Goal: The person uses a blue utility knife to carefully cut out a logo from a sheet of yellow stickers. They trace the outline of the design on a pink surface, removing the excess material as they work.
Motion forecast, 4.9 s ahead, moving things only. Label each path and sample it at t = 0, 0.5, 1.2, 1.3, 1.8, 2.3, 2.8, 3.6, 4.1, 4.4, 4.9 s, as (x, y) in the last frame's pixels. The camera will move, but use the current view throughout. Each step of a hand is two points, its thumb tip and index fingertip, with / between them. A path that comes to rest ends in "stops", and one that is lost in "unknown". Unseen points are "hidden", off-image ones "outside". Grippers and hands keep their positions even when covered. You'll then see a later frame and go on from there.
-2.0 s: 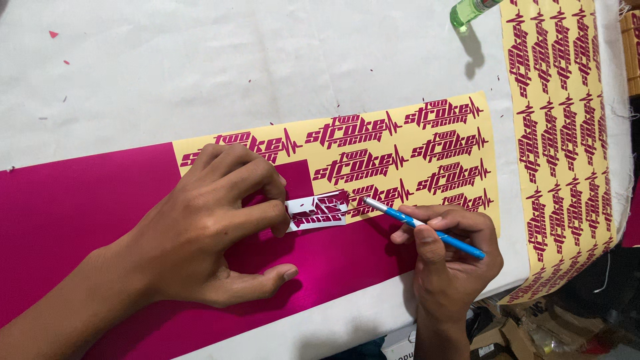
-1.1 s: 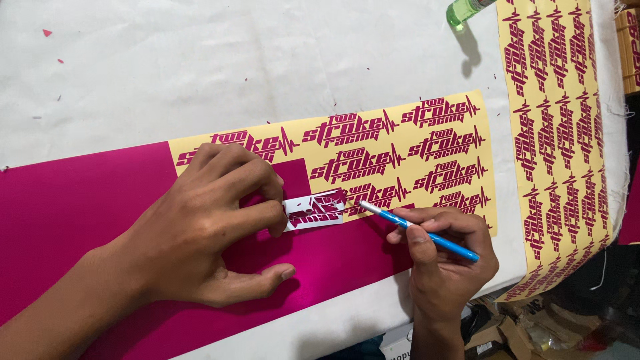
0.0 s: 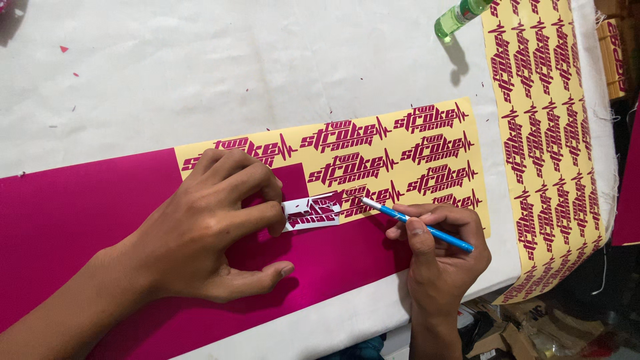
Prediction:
blue utility knife: (411, 222) (440, 228) (476, 165) (468, 164) (464, 159) (464, 159) (464, 159) (476, 176) (586, 187) (550, 131) (531, 191)
white and pink strip of excess vinyl: (311, 212) (311, 213) (313, 216) (314, 217) (312, 215) (310, 213) (311, 213) (326, 230) (333, 235) (326, 218) (324, 214)
left hand: (296, 269)/(269, 237) (295, 269)/(268, 237) (297, 265)/(269, 234) (298, 266)/(267, 236) (297, 265)/(266, 233) (297, 265)/(266, 232) (296, 263)/(267, 229) (306, 277)/(283, 241) (315, 280)/(304, 251) (305, 264)/(281, 239) (313, 261)/(287, 226)
right hand: (413, 216)/(425, 219) (454, 222)/(460, 226) (447, 190)/(470, 159) (437, 189)/(454, 161) (357, 198)/(367, 188) (363, 180)/(375, 184) (378, 195)/(379, 192) (482, 194)/(477, 193) (629, 201)/(618, 190) (618, 130)/(590, 125) (521, 181)/(470, 165)

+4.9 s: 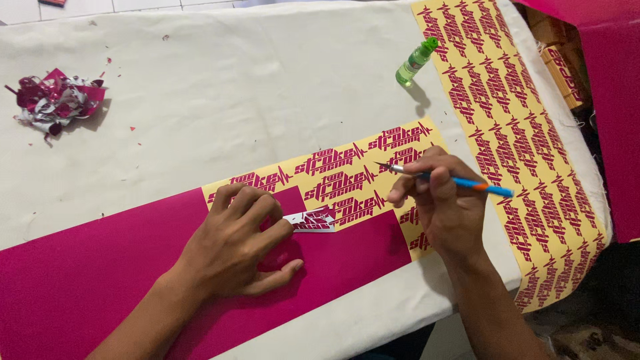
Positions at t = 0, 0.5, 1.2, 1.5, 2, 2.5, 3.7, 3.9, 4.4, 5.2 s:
blue utility knife: (445, 179) (365, 216) (366, 206) (372, 202) (369, 207) (376, 201) (368, 208) (375, 203) (372, 203) (408, 231)
right hand: (440, 174)/(410, 170) (348, 225)/(349, 227) (348, 223)/(344, 218) (356, 213)/(357, 217) (349, 215)/(349, 217) (358, 212)/(358, 216) (348, 216)/(354, 217) (356, 207)/(348, 199) (354, 209)/(355, 211) (396, 225)/(396, 215)

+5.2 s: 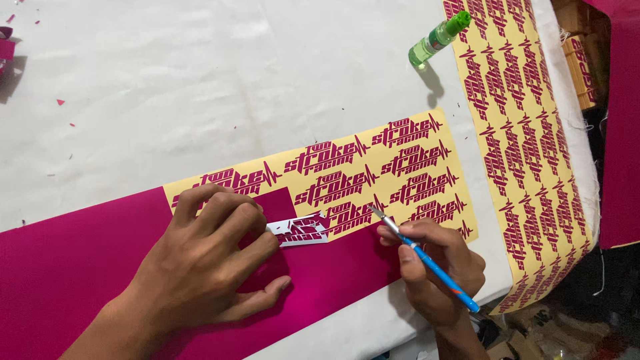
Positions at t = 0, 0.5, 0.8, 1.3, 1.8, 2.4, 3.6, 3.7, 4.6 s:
blue utility knife: (423, 257) (410, 242) (408, 238) (407, 236) (407, 236) (407, 235) (404, 236) stops
right hand: (405, 244)/(405, 230) (389, 235)/(403, 232) (389, 232)/(400, 231) (389, 233)/(399, 229) (386, 232)/(399, 229) (389, 231)/(399, 227) (384, 233)/(396, 228) (384, 234)/(396, 229) (384, 232)/(392, 225)

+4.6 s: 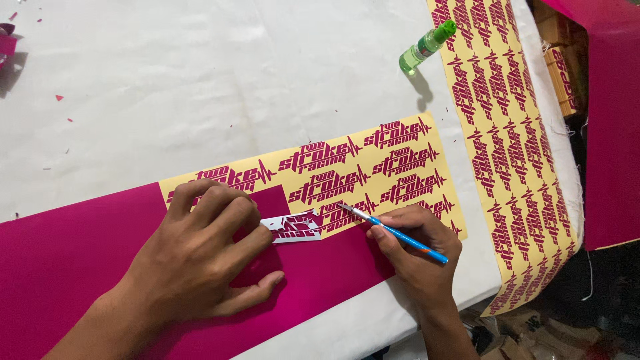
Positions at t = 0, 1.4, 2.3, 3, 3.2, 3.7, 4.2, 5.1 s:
blue utility knife: (393, 231) (431, 267) (378, 185) (378, 180) (377, 180) (425, 204) (390, 242) (394, 239)
right hand: (376, 229)/(384, 222) (413, 264)/(414, 252) (341, 201)/(353, 186) (341, 193)/(353, 184) (339, 193)/(353, 186) (427, 212)/(403, 189) (384, 237)/(375, 224) (393, 233)/(382, 223)

